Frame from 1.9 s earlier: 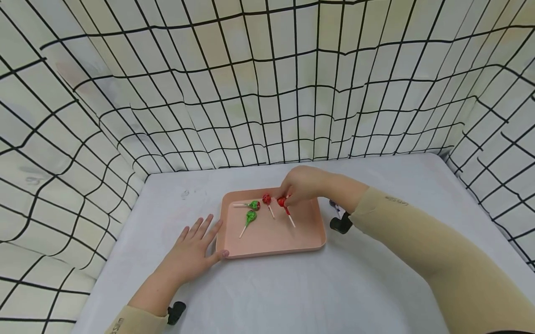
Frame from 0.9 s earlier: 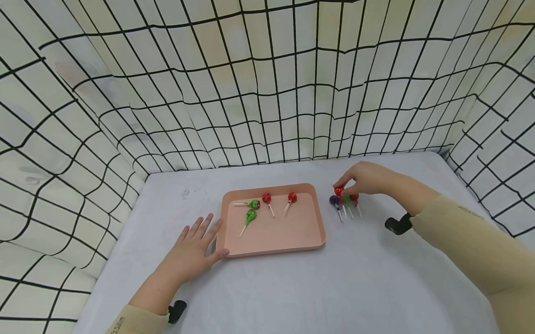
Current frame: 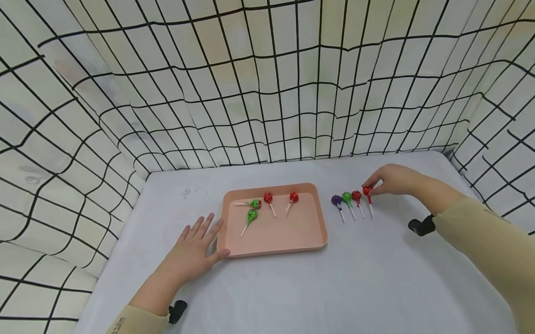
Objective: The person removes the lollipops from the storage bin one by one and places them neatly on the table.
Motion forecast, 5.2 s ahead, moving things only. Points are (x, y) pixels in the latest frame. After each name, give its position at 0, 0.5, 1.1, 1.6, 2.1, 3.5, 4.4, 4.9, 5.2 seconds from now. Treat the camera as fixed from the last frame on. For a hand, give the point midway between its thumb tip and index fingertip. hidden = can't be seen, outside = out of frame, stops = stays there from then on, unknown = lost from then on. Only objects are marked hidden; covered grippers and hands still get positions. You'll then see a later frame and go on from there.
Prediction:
right hand: (354, 192) (353, 194) (351, 191) (348, 189) (337, 188) (291, 194) (284, 199) (284, 199) (284, 203)

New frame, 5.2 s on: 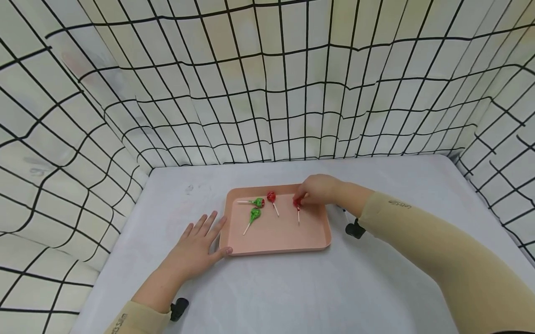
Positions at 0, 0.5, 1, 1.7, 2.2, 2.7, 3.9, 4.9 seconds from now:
red lollipop: (298, 205) (298, 207) (297, 207) (297, 208) (299, 209) (299, 210) (300, 211) (306, 193)
right hand: (287, 203) (288, 200) (285, 202) (284, 207) (284, 207) (282, 206) (284, 211) (292, 190)

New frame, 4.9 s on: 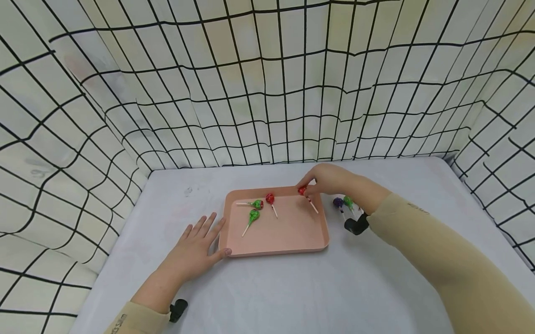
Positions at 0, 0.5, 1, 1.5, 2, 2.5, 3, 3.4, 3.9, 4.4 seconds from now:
red lollipop: (304, 194) (327, 189) (358, 191) (377, 197) stops
right hand: (290, 192) (312, 186) (343, 189) (362, 193) (364, 196) (362, 196) (361, 195) (361, 192) (351, 191) (333, 191)

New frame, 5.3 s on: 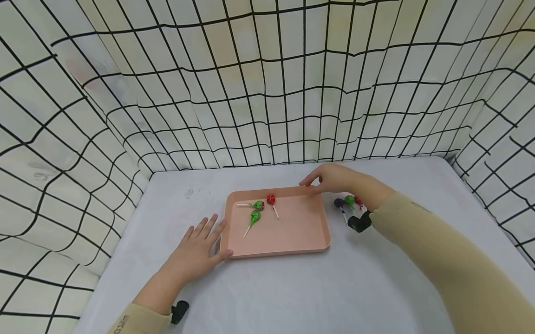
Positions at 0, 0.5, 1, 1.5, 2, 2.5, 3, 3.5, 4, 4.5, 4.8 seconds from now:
red lollipop: (272, 201) (272, 201) (272, 201) (272, 203) (272, 205) (272, 209) (270, 208) (269, 207) (271, 210) stops
right hand: (293, 191) (278, 193) (267, 198) (262, 203) (261, 205) (261, 207) (260, 204) (258, 205) (259, 208) stops

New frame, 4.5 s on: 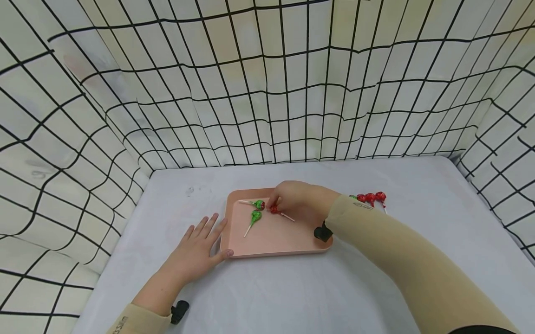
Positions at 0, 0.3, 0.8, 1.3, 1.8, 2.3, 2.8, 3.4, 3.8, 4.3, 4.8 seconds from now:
red lollipop: (277, 212) (276, 211) (278, 212) (281, 208) (290, 201) (310, 191) (337, 188) (371, 194) (390, 195) stops
right hand: (262, 209) (262, 211) (265, 211) (266, 207) (275, 199) (294, 189) (321, 186) (355, 190) (372, 192) stops

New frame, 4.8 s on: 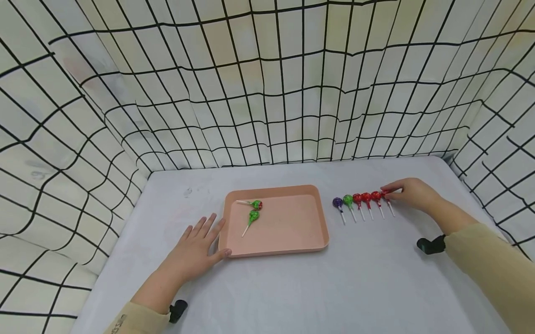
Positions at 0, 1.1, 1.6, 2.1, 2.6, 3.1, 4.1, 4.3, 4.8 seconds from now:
right hand: (371, 193) (373, 188) (364, 188) (350, 187) (326, 189) (294, 191) (253, 207) (248, 212) (242, 216)

